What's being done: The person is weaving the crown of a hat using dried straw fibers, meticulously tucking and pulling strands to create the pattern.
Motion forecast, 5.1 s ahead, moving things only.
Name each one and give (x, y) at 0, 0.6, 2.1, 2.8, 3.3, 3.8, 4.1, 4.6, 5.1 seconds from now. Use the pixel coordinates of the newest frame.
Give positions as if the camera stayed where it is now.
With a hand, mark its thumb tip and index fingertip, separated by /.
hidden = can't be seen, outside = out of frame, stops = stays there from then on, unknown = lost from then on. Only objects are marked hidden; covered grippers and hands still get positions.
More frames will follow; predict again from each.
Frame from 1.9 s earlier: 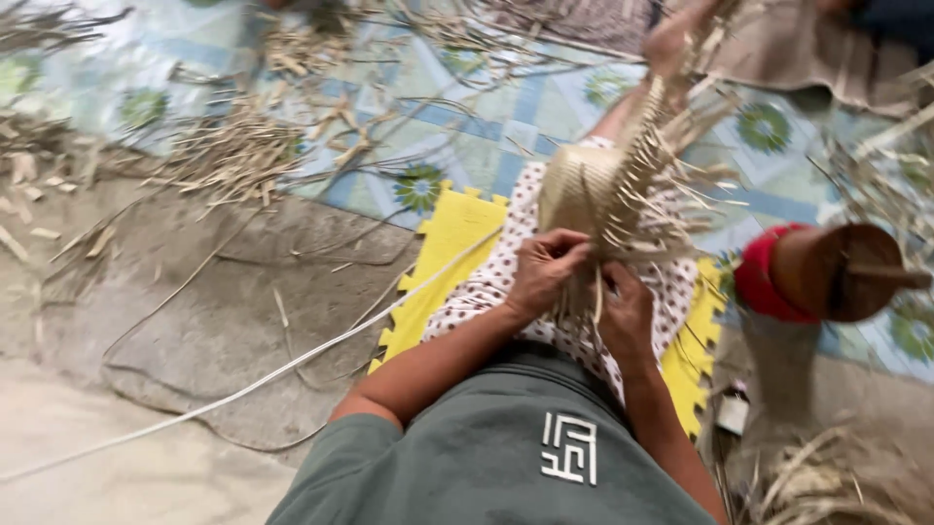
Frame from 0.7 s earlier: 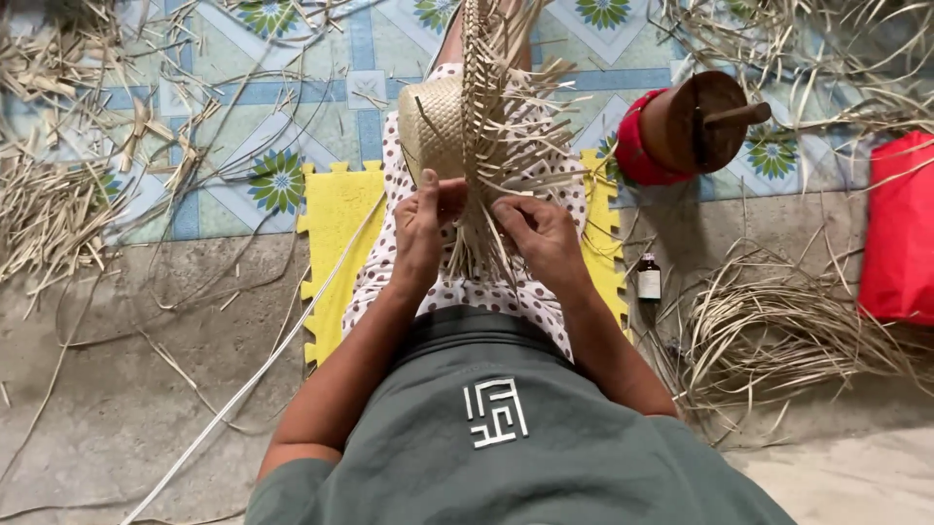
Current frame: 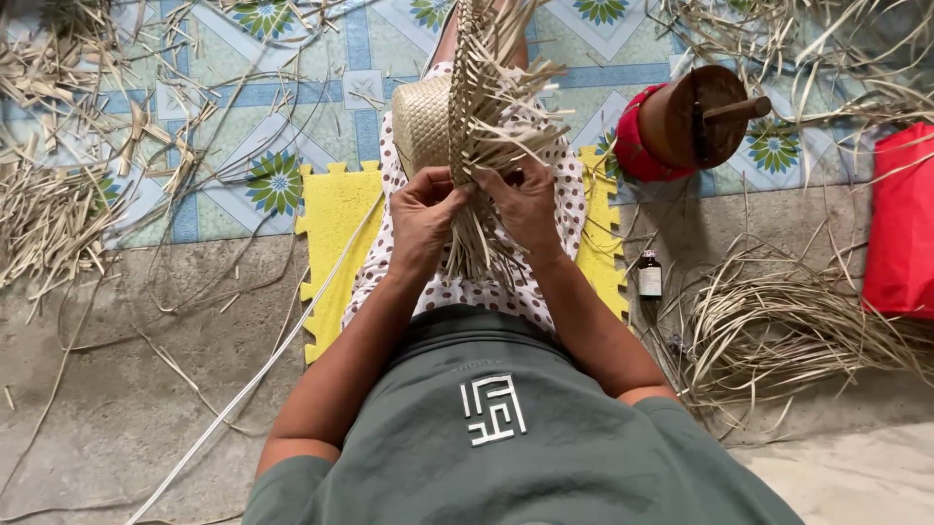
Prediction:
left hand: (480, 185)/(468, 174) (477, 184)/(473, 176) (469, 182)/(465, 177) (464, 170)/(467, 173) (450, 170)/(464, 176) (474, 173)/(467, 158) (477, 175)/(471, 161) (471, 166)/(471, 160) (469, 161)/(465, 150)
right hand: (473, 171)/(479, 155) (491, 135)/(499, 127) (469, 226)/(482, 245) (482, 201)/(485, 200) (498, 181)/(501, 185) (482, 153)/(486, 142) (490, 144)/(493, 134) (488, 150)/(495, 134) (482, 149)/(494, 135)

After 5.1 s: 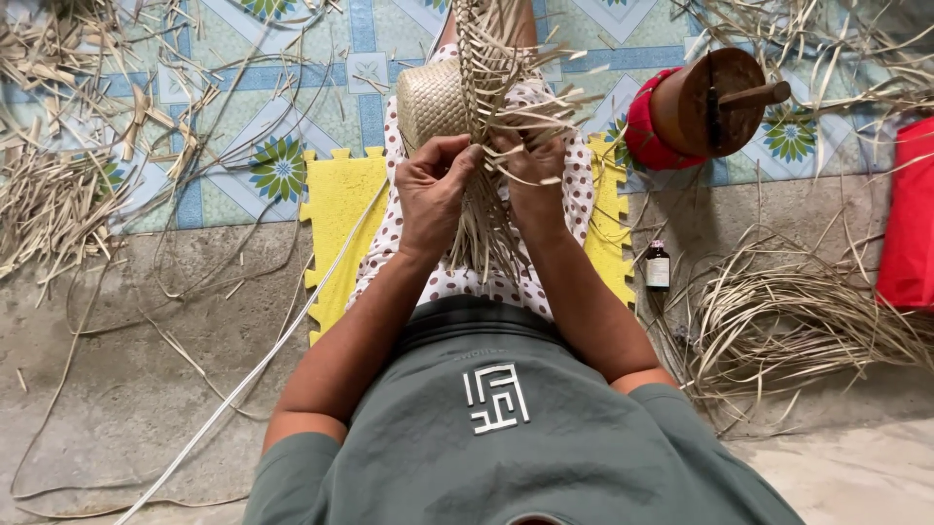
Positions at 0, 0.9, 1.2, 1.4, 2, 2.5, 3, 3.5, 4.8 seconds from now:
left hand: (481, 145)/(477, 134) (467, 138)/(472, 134) (459, 170)/(467, 154) (463, 171)/(470, 156) (460, 163)/(471, 164) (479, 161)/(472, 156) (444, 145)/(471, 159) (479, 155)/(474, 149) (435, 147)/(471, 155)
right hand: (494, 134)/(506, 120) (501, 112)/(499, 96) (591, 154)/(611, 128) (495, 218)/(495, 211) (480, 197)/(484, 200) (482, 205)/(487, 214) (515, 190)/(505, 194) (517, 157)/(519, 137) (496, 202)/(497, 193)

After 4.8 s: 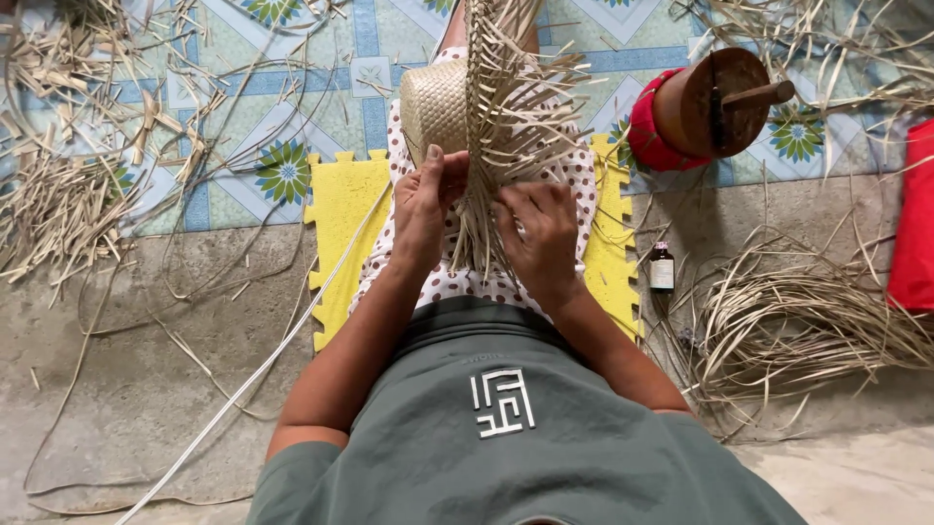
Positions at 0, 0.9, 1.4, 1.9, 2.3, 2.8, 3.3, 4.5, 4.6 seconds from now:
left hand: (434, 151)/(471, 158) (481, 155)/(475, 155) (447, 145)/(473, 158) (488, 151)/(482, 154) (463, 167)/(470, 178) (465, 174)/(468, 173) (471, 176)/(465, 167) (474, 168)/(472, 162) (473, 170)/(472, 163)
right hand: (496, 204)/(497, 195) (483, 206)/(485, 209) (502, 181)/(500, 179) (484, 196)/(486, 203) (475, 220)/(481, 225) (505, 190)/(510, 162) (480, 165)/(495, 148) (513, 159)/(507, 153) (514, 165)/(508, 131)

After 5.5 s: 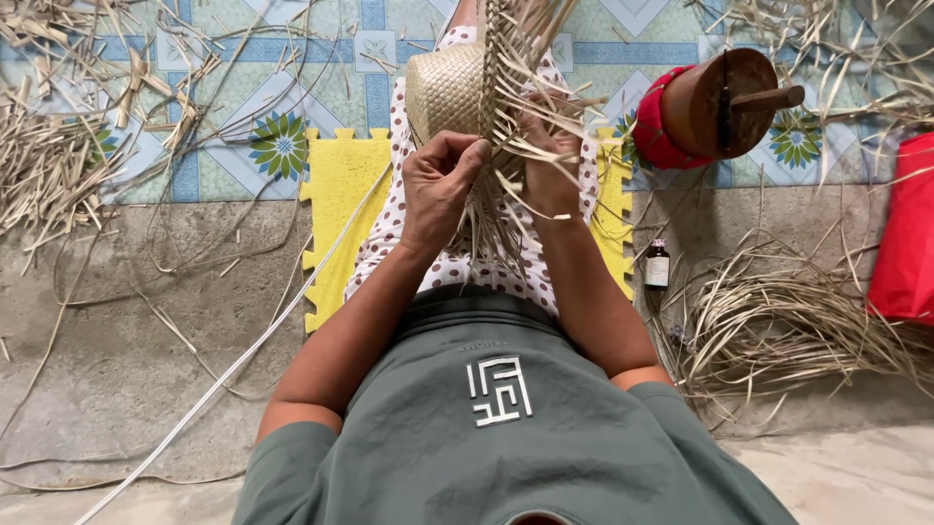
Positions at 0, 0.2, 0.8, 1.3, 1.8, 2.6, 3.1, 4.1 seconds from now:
left hand: (481, 151)/(485, 151) (433, 141)/(475, 152) (469, 165)/(473, 152) (482, 160)/(478, 153) (463, 150)/(475, 158) (486, 154)/(480, 152) (452, 138)/(473, 166) (489, 157)/(483, 150)
right hand: (526, 115)/(535, 95) (578, 135)/(584, 100) (504, 192)/(494, 197) (487, 207)/(485, 221) (479, 226)/(482, 232) (485, 204)/(491, 223) (561, 179)/(551, 164) (520, 170)/(550, 137)

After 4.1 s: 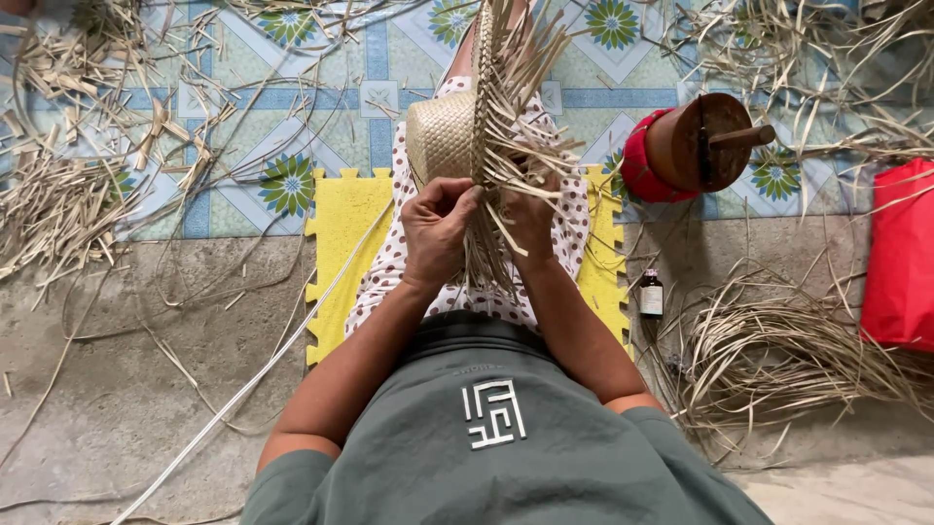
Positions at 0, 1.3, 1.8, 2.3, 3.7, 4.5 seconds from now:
left hand: (482, 188)/(477, 183) (493, 185)/(487, 176) (472, 180)/(481, 176) (473, 175)/(485, 183) (442, 163)/(476, 184) (456, 167)/(471, 188)
right hand: (513, 202)/(540, 170) (497, 172)/(518, 141) (648, 226)/(637, 206) (483, 215)/(487, 223) (523, 206)/(514, 220) (501, 211)/(500, 207)

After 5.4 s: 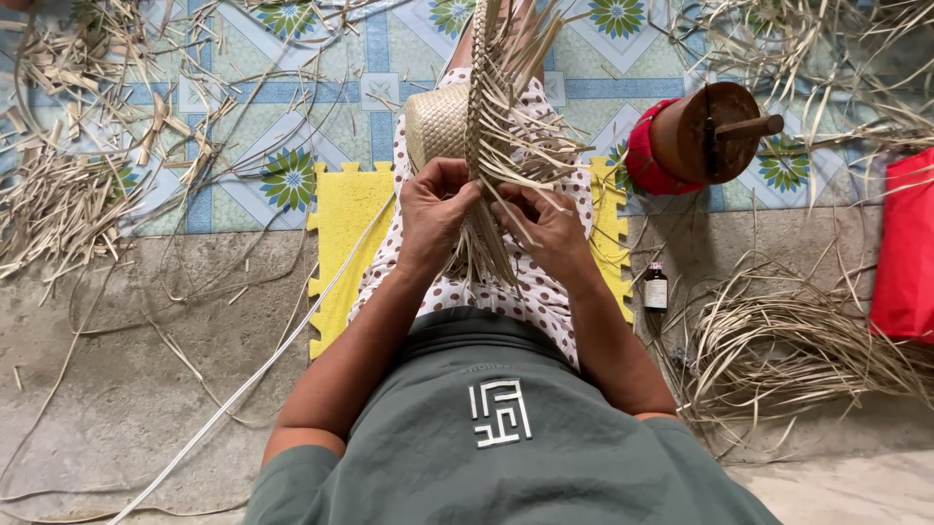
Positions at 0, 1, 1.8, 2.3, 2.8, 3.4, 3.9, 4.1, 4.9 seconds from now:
left hand: (486, 184)/(478, 175) (477, 167)/(479, 171) (432, 175)/(467, 183) (473, 192)/(467, 175) (474, 190)/(469, 178) (474, 180)/(472, 171) (478, 180)/(479, 170) (450, 177)/(476, 179) (484, 185)/(483, 178)
right hand: (500, 207)/(493, 201) (488, 227)/(490, 236) (515, 201)/(537, 161) (490, 195)/(504, 163) (498, 193)/(493, 177) (502, 170)/(502, 143) (523, 151)/(528, 129) (589, 177)/(601, 151) (484, 219)/(496, 213)

